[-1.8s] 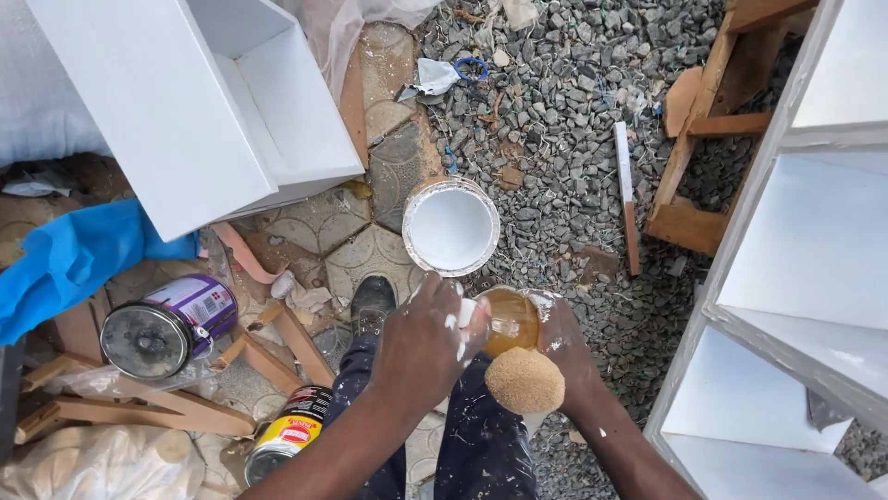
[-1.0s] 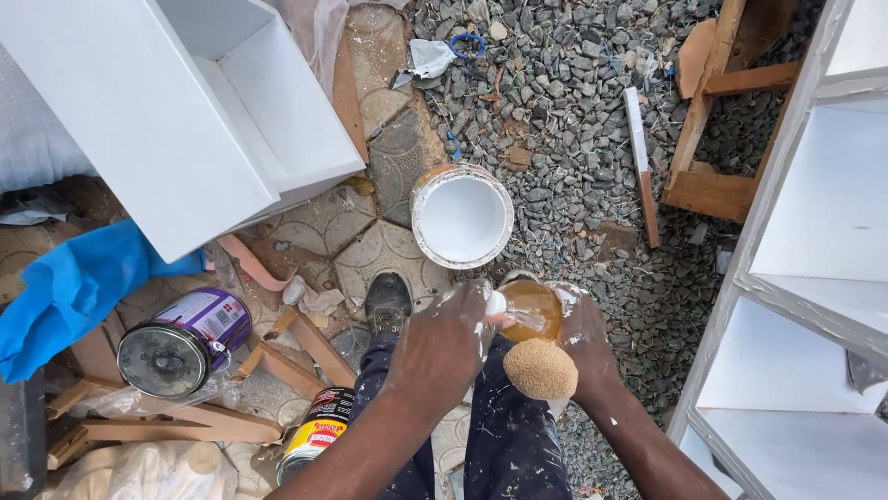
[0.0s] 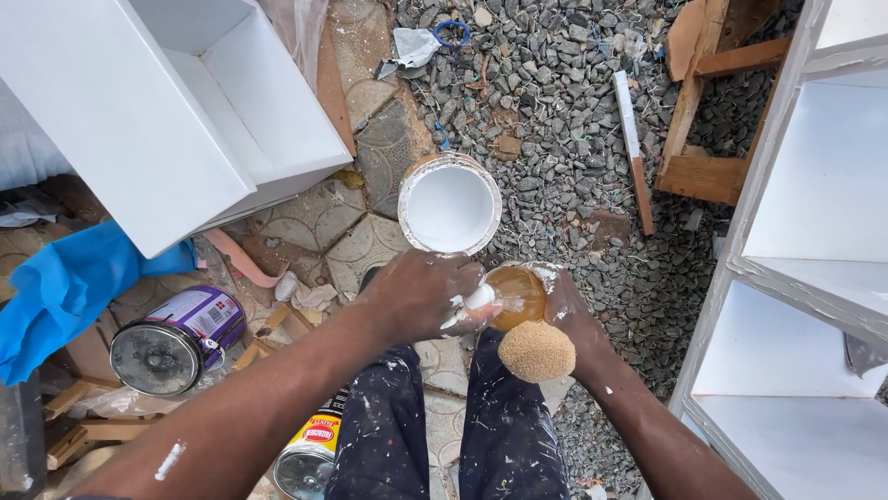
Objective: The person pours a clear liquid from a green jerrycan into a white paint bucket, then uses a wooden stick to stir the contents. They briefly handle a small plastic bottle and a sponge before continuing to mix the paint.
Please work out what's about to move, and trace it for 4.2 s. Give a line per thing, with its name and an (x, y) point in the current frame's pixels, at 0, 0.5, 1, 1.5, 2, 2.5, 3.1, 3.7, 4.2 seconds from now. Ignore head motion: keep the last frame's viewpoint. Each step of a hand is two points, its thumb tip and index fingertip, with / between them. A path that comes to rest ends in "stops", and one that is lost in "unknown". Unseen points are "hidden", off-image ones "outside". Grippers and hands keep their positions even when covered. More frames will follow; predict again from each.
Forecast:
clear plastic bottle of amber liquid: (523, 296) (526, 283) (514, 286) (517, 276) (503, 280) (503, 284) stops
tan sponge paint roller: (537, 351) (510, 336) (524, 339) (500, 316) (483, 323) (487, 324) (486, 315) stops
small white bottle cap: (480, 296) (477, 288) (473, 281) (470, 255) hidden hidden (456, 264) stops
left hand: (490, 315)/(465, 288) (481, 254)/(471, 292) (496, 284)/(459, 272) (465, 268)/(467, 231) (443, 252)/(436, 272) (437, 265)/(437, 261) (472, 268)/(455, 262) stops
right hand: (509, 330)/(544, 273) (504, 320)/(553, 276) (503, 331)/(546, 283) (503, 305)/(547, 268) (495, 310)/(528, 267) (489, 320)/(533, 280) (480, 324)/(521, 286) (478, 325)/(512, 297) (471, 320)/(514, 293)

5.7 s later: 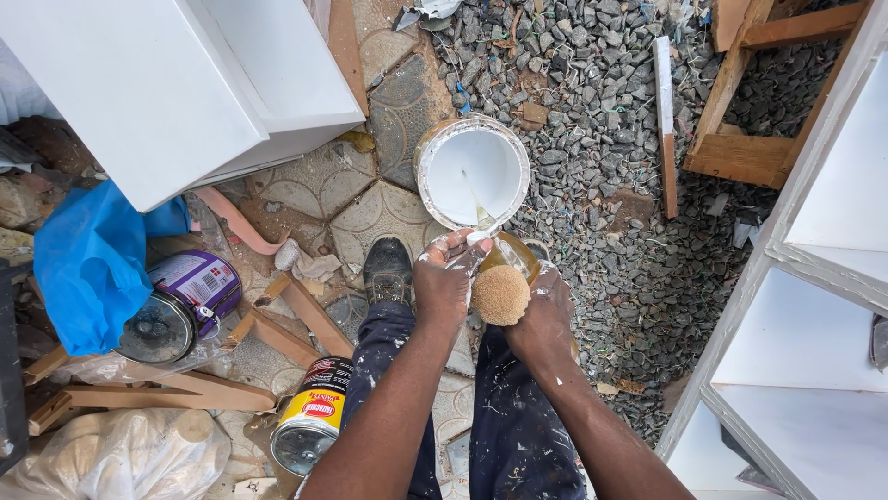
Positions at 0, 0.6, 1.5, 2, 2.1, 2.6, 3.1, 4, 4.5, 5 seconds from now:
tan sponge paint roller: (501, 294) (499, 295) (507, 299) (505, 298) (503, 299) (489, 294) (494, 274) (497, 278) (498, 283) (490, 297)
small white bottle cap: (477, 237) (473, 236) (488, 220) hidden hidden hidden (441, 214) (454, 227) (463, 223) (470, 229)
left hand: (494, 243)/(473, 233) (485, 238)/(470, 234) (495, 226)/(481, 218) (483, 226)/(469, 222) (485, 226)/(460, 225) (467, 213)/(459, 215) (446, 223)/(431, 210) (466, 243)/(454, 226) (472, 239)/(457, 217) (472, 235)/(462, 228)
right hand: (489, 292)/(533, 276) (489, 296)/(532, 277) (494, 291)/(531, 277) (507, 289)/(564, 260) (502, 288)/(550, 256) (501, 283)/(544, 244) (512, 281)/(543, 259) (504, 279)/(544, 272) (496, 280)/(544, 268) (499, 285)/(540, 253)

